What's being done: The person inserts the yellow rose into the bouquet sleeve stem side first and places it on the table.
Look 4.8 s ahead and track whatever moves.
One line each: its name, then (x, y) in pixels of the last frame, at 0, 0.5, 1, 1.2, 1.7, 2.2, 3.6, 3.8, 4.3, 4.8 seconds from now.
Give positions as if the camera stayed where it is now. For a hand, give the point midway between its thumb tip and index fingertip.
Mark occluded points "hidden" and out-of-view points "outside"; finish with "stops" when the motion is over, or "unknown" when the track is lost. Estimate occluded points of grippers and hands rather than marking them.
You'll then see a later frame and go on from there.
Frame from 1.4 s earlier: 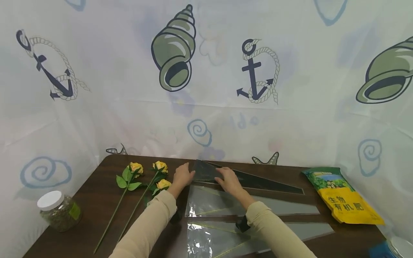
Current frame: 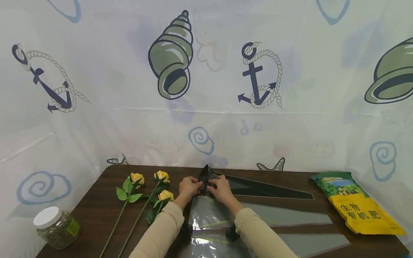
yellow rose: (161, 202) (161, 202) (161, 202) (161, 202) (161, 202) (161, 202) (174, 172) (175, 157) (172, 151) (180, 158)
black bouquet sleeve: (250, 187) (250, 189) (252, 191) (252, 187) (255, 188) (259, 189) (257, 192) stops
left hand: (195, 183) (199, 187) (195, 183) (196, 183) (199, 182) (199, 183) (169, 181) (173, 163) (169, 153) (176, 160)
right hand: (202, 183) (202, 182) (208, 182) (210, 181) (213, 179) stops

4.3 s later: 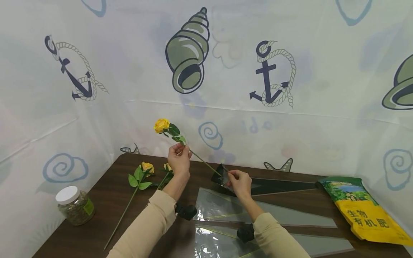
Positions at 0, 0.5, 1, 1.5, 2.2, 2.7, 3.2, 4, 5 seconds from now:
yellow rose: (183, 143) (190, 151) (201, 159) (199, 159) (205, 163) (207, 164) (211, 163) (214, 164) (216, 162)
left hand: (181, 145) (187, 153) (197, 162) (193, 159) (201, 166) (198, 163) (203, 164) (205, 165) (203, 160)
right hand: (222, 173) (222, 173) (218, 170) (217, 170) (216, 167) (217, 167) (216, 165) (216, 162) (217, 161)

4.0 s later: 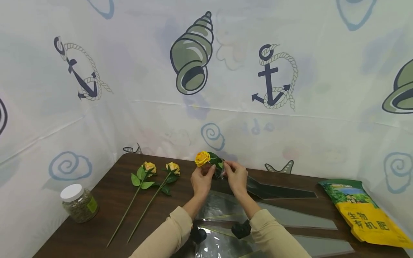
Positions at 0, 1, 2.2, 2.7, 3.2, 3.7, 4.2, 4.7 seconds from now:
yellow rose: (216, 164) (218, 163) (219, 165) (221, 168) (222, 168) (223, 170) (229, 173) (232, 175)
left hand: (207, 165) (205, 161) (208, 162) (213, 169) (212, 168) (213, 170) (212, 169) (214, 175)
right hand: (218, 163) (219, 162) (220, 161) (220, 161) (220, 161) (220, 161) (230, 176) (231, 177)

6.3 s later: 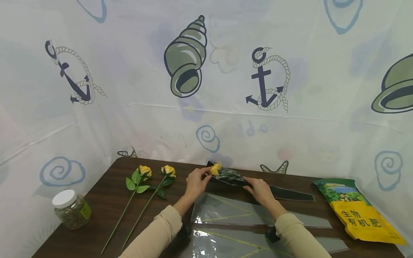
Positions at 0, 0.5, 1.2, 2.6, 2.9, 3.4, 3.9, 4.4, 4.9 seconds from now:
left hand: (207, 172) (208, 177) (207, 177) (208, 170) (205, 170) (200, 172) (198, 179) (197, 178) (185, 186)

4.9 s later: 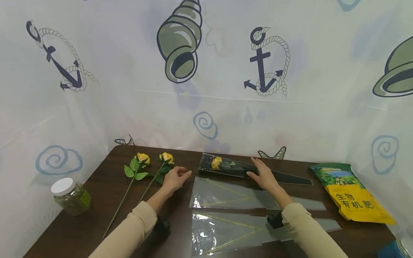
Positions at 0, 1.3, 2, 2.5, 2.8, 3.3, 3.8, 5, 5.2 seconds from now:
translucent bouquet sleeve: (247, 197) (247, 197) (249, 198) (250, 198) (250, 196) (251, 195) (252, 196) (254, 197) (255, 198)
left hand: (183, 173) (190, 197) (194, 193) (195, 192) (197, 192) (198, 193) (200, 194) (195, 188) (193, 188)
right hand: (243, 169) (207, 192) (207, 192) (208, 192) (208, 192) (209, 191) (206, 187) (210, 185) (210, 185)

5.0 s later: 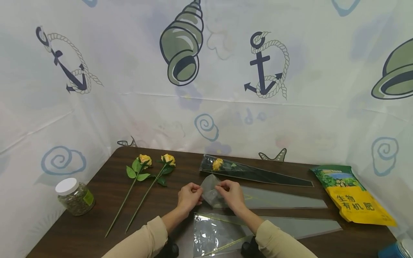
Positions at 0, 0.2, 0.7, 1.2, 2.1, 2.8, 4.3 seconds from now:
translucent bouquet sleeve: (255, 199) (256, 200) (258, 202) (259, 206) (258, 205) (258, 206) (260, 208)
yellow rose: (153, 184) (153, 184) (153, 184) (153, 184) (153, 184) (173, 157) (186, 165)
left hand: (197, 189) (195, 189) (195, 186) (194, 183) (147, 187) (169, 157) (185, 167)
right hand: (211, 186) (211, 185) (211, 183) (210, 182) (208, 181) (209, 181) (206, 178)

